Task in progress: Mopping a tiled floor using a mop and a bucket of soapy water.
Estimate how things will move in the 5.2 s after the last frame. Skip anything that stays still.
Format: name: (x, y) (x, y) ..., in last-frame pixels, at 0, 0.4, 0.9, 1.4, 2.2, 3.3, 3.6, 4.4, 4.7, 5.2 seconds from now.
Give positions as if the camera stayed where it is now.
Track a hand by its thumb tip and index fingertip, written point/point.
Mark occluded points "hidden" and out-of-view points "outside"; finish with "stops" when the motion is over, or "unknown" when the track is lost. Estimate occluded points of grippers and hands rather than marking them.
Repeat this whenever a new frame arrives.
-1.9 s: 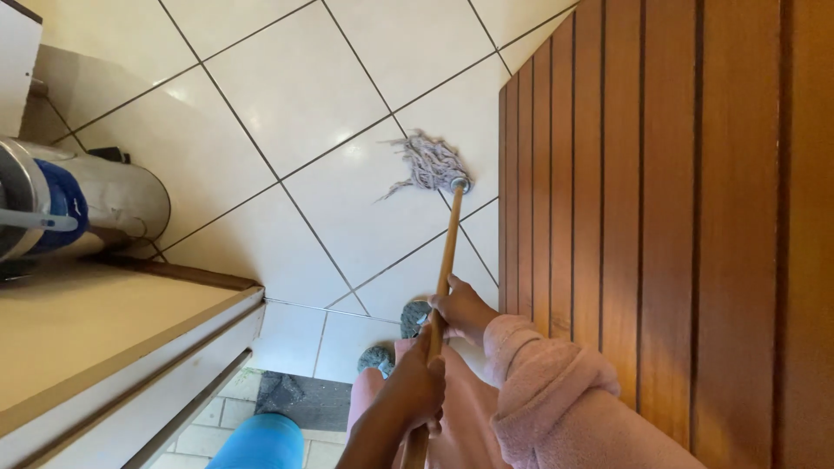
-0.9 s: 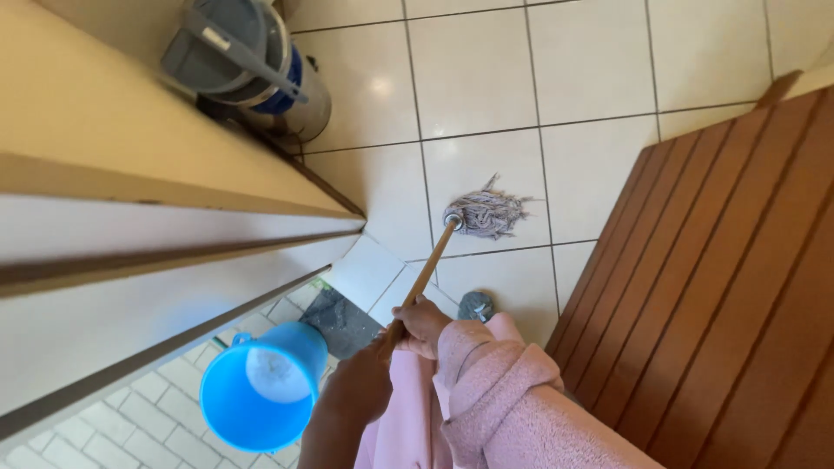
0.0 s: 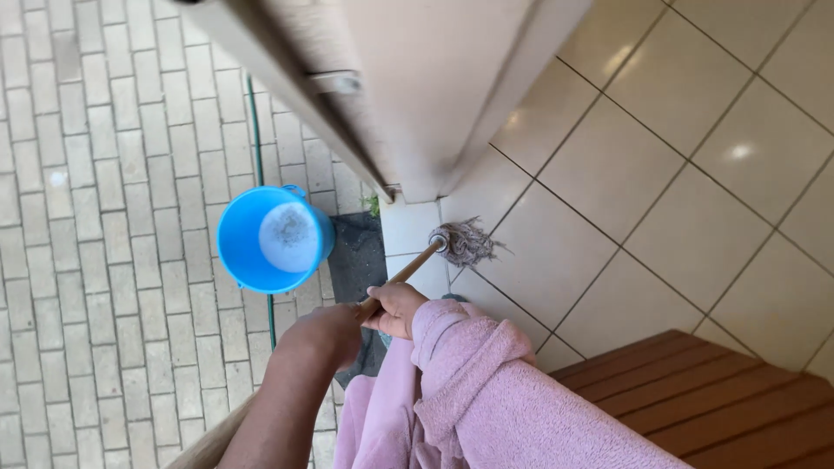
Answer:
string mop with wooden handle: (409, 270) (280, 302) (183, 304) (210, 289) (223, 269) (256, 287) (329, 288) (507, 267) (552, 258) (650, 284)
left hand: (335, 342)/(361, 316) (192, 399)/(221, 373) (84, 446)/(115, 398) (148, 412)/(152, 370) (170, 403)/(174, 363) (165, 387)/(183, 357) (232, 371)/(254, 350) (462, 313)/(468, 294) (525, 301)/(518, 289) (607, 310)/(609, 295)
right hand: (371, 287)/(369, 293) (259, 319)/(263, 323) (175, 329)/(206, 298) (201, 325)/(220, 292) (205, 321)/(231, 285) (229, 315)/(248, 303) (285, 310)/(306, 303) (460, 287)/(468, 279) (510, 276)/(517, 270) (612, 302)/(612, 292)

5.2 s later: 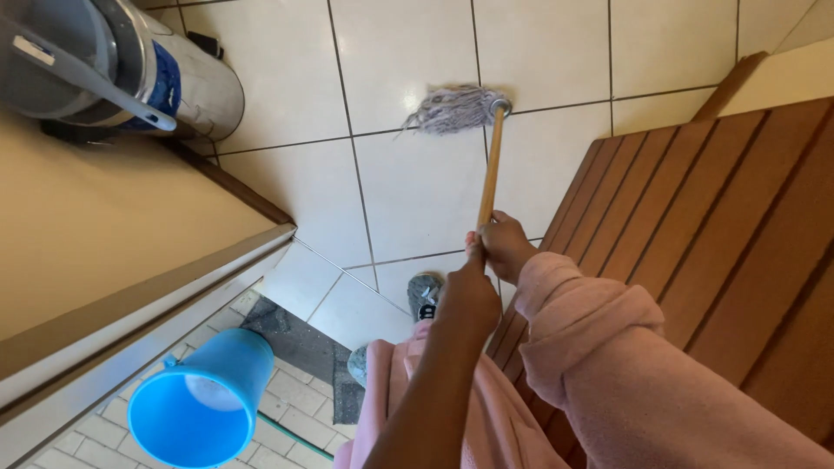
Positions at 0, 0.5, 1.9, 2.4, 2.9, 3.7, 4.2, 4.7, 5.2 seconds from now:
string mop with wooden handle: (489, 193) (460, 237) (491, 212) (440, 229) (272, 279) (351, 217) (385, 197) (427, 161) (509, 174)
left hand: (455, 282)/(454, 253) (420, 320)/(417, 284) (478, 286)/(481, 256) (419, 324)/(421, 286) (290, 379)/(286, 359) (359, 311)/(349, 292) (387, 294)/(376, 274) (429, 246)/(418, 221) (486, 256)/(486, 216)
right hand: (477, 235)/(476, 215) (449, 278)/(448, 262) (478, 241)/(475, 230) (428, 268)/(428, 258) (282, 328)/(294, 302) (348, 261)/(355, 248) (375, 244)/(383, 230) (415, 200)/(425, 183) (488, 208)/(492, 197)

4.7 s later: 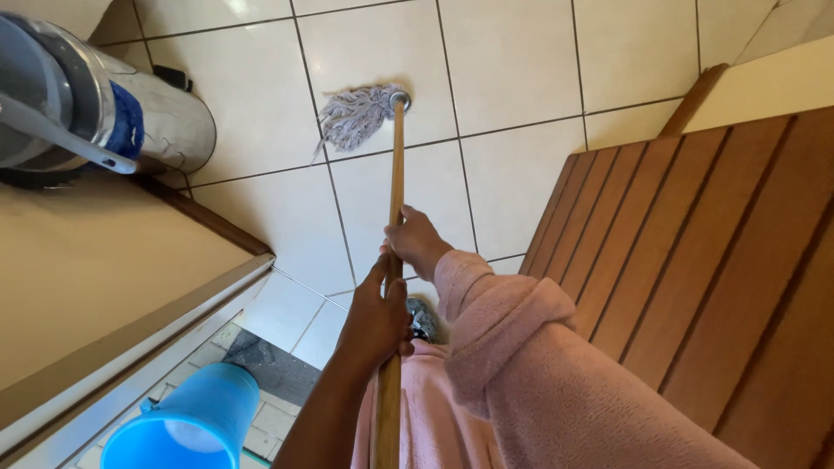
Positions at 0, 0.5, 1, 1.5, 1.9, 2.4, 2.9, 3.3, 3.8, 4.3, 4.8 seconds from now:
string mop with wooden handle: (397, 190) (482, 199) (347, 263) (318, 327) (398, 248) (515, 210) (439, 224) (335, 275) (421, 292) (521, 216) (508, 253)
left hand: (401, 282)/(391, 253) (461, 288)/(460, 244) (319, 390)/(318, 344) (315, 443)/(310, 398) (385, 363)/(377, 331) (505, 281)/(500, 247) (413, 302)/(415, 283) (321, 403)/(326, 378) (393, 406)/(392, 368) (497, 294)/(492, 263) (440, 307)/(471, 273)
right hand: (389, 229)/(400, 210) (464, 232)/(469, 220) (330, 314)/(342, 293) (285, 415)/(312, 373) (384, 300)/(394, 275) (495, 234)/(499, 224) (418, 260)/(428, 243) (311, 333)/(335, 306) (394, 348)/(408, 324) (490, 246)/(497, 233) (467, 265)/(471, 260)

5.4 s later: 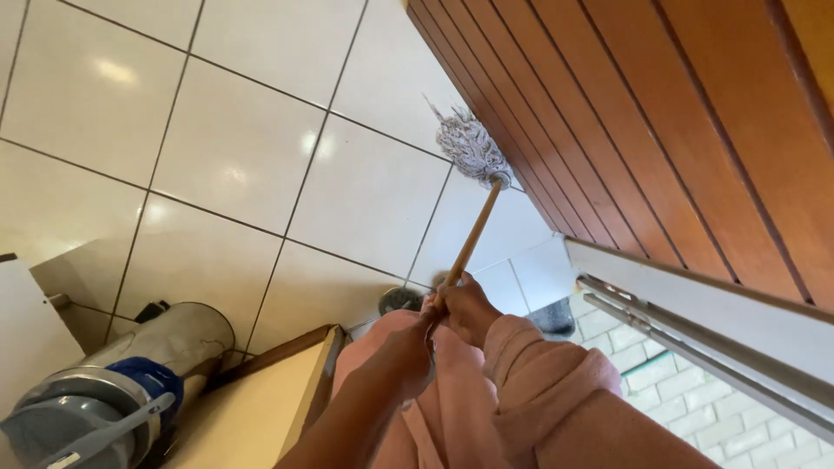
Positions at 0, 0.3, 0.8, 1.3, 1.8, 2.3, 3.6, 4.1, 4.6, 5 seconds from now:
string mop with wooden handle: (467, 250) (492, 255) (554, 319) (613, 400) (512, 318) (400, 195) (471, 289) (519, 321) (458, 387) (446, 444)
left hand: (424, 329)/(439, 299) (453, 348)/(464, 305) (489, 372)/(505, 335) (460, 351)/(476, 325) (452, 394)/(465, 354) (378, 277)/(375, 259) (518, 413)/(489, 376) (574, 417)/(541, 379) (504, 461)/(482, 429) outside
right hand: (438, 294)/(446, 273) (457, 293)/(461, 275) (505, 339)/(509, 331) (527, 361)/(531, 351) (463, 329)/(470, 316) (384, 238)/(389, 217) (477, 343)/(466, 325) (515, 351)/(508, 335) (462, 405)/(453, 368) outside/(447, 432)

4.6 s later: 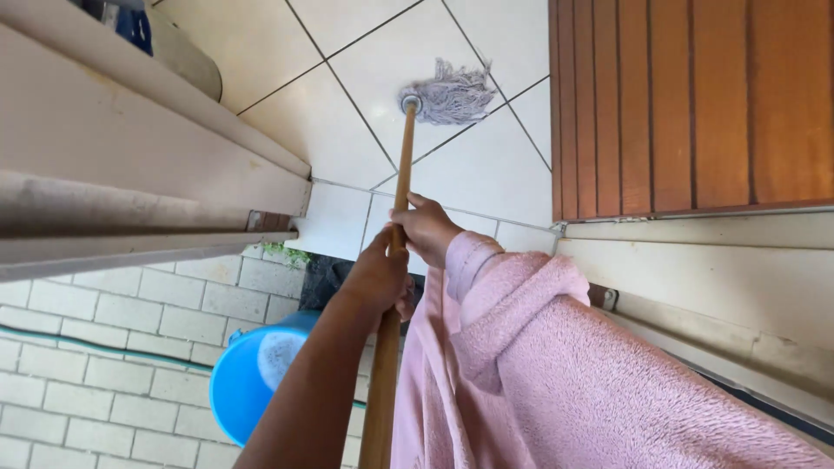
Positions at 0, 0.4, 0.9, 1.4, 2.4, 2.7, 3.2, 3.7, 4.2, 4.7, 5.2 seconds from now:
string mop with wooden handle: (404, 180) (351, 229) (447, 199) (527, 215) (393, 284) (484, 239) (533, 259) (410, 247) (371, 301) (408, 266) (425, 258)
left hand: (403, 253)/(399, 229) (355, 322)/(349, 302) (458, 291)/(444, 268) (520, 305)/(508, 271) (408, 396)/(392, 365) (492, 331)/(480, 300) (523, 353)/(511, 317) (414, 353)/(405, 321) (373, 428)/(356, 396) (412, 382)/(398, 349) (436, 360)/(419, 326)
right hand: (391, 216)/(403, 198) (335, 284)/(352, 252) (435, 257)/(448, 222) (511, 266)/(523, 238) (384, 344)/(399, 301) (468, 289)/(482, 257) (510, 306)/(527, 278) (393, 305)/(409, 270) (357, 353)/(372, 317) (387, 331)/(406, 293) (408, 312)/(426, 274)

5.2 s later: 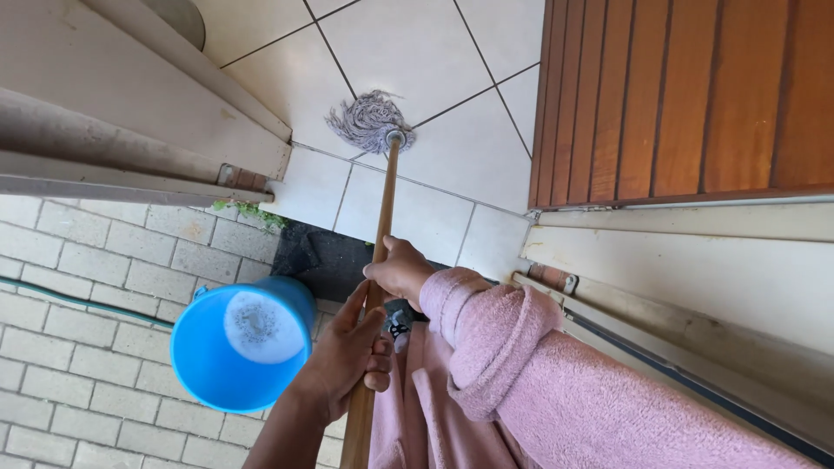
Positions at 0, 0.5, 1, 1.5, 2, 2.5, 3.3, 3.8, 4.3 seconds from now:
string mop with wooden handle: (386, 219) (470, 196) (470, 258) (290, 265) (371, 247) (509, 261) (245, 353) (334, 358) (491, 385)
left hand: (384, 313)/(373, 282) (461, 278)/(451, 249) (441, 350)/(442, 318) (278, 381)/(271, 353) (366, 359)/(353, 325) (489, 355)/(481, 309) outside/(244, 436) outside/(321, 443) outside/(467, 444)
right hand: (366, 271)/(389, 238) (451, 238)/(471, 214) (439, 307)/(466, 278) (267, 332)/(295, 291) (348, 310)/(368, 273) (483, 302)/(503, 277) (238, 397)/(249, 364) (310, 399)/(327, 364) (461, 418)/(478, 387)

